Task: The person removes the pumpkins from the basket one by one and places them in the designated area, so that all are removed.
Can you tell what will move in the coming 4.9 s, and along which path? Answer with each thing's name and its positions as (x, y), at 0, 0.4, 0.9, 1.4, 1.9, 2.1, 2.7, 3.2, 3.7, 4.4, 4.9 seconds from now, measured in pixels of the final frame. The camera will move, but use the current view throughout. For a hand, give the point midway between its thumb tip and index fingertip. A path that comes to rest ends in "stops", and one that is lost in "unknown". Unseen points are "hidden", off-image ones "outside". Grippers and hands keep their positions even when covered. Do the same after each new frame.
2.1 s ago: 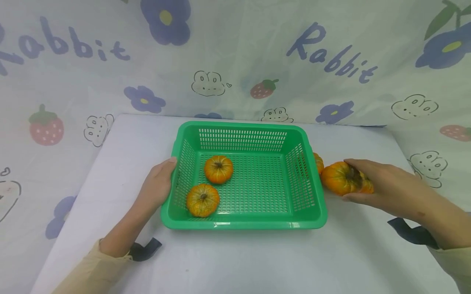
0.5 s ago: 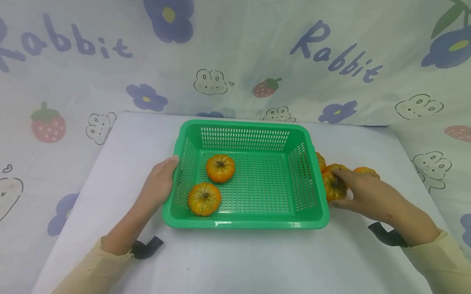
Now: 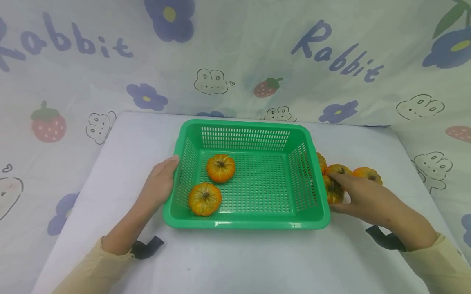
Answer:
small orange pumpkin: (332, 190) (332, 198) (331, 202) (330, 201) (331, 201) (333, 203) (334, 198) (334, 190) (331, 188) stops
right hand: (325, 194) (322, 200) (318, 205) (317, 206) (319, 204) (321, 206) (328, 202) (331, 194) (325, 191) (317, 192) (318, 192)

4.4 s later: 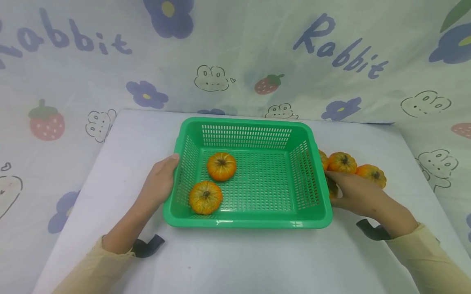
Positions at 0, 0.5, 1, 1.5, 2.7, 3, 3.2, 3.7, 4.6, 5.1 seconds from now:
right hand: (319, 191) (320, 191) (322, 191) (326, 187) (325, 180) (319, 175) (312, 174) (281, 169) (235, 163) (220, 167)

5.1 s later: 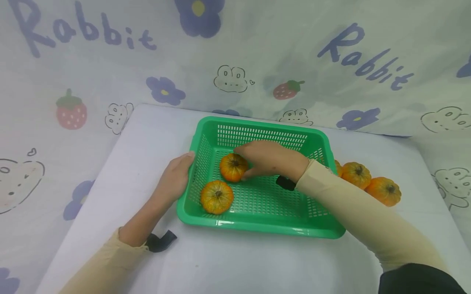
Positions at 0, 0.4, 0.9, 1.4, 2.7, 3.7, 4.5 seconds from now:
small orange pumpkin: (234, 167) (233, 168) (233, 168) (233, 168) (274, 166) (329, 185) (358, 193)
right hand: (233, 168) (232, 171) (233, 173) (232, 172) (276, 168) (332, 188) (362, 197)

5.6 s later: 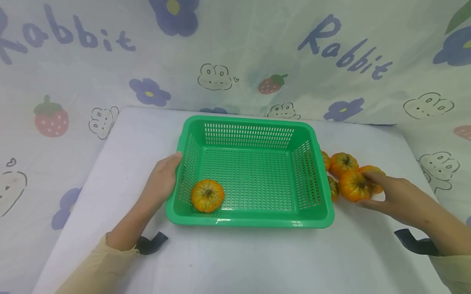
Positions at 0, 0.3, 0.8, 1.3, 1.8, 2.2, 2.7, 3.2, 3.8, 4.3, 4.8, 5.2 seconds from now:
small orange pumpkin: (355, 186) (354, 186) (348, 188) (346, 189) stops
right hand: (358, 190) (356, 191) (351, 192) (349, 193) (350, 193) (349, 192) (351, 189) (349, 181) (330, 174) (315, 170) (282, 172) (251, 180)

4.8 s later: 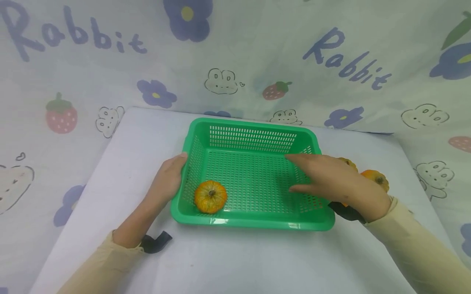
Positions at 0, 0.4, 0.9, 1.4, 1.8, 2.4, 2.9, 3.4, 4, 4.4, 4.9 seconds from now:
small yellow-orange pumpkin: (210, 197) (210, 197) (210, 197) (210, 197) (210, 197) (209, 197) (210, 196) (221, 190) (254, 181) (279, 183) (316, 182)
right hand: (285, 175) (255, 182) (228, 189) (214, 199) (211, 201) (211, 201) (211, 198) (221, 193) (254, 184) (281, 185) (319, 184)

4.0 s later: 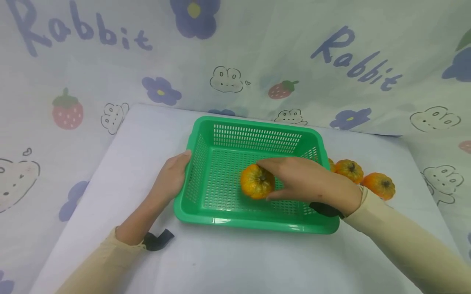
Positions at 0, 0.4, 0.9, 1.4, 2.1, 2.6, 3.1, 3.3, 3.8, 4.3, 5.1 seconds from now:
small yellow-orange pumpkin: (258, 181) (283, 184) (322, 184) (350, 188) (375, 198) (381, 212) (386, 214) (387, 214) (382, 212) (381, 204) (378, 199)
right hand: (257, 185) (285, 186) (324, 187) (353, 191) (380, 206) (388, 220) (391, 221) (392, 222) (388, 219) (388, 210) (384, 205)

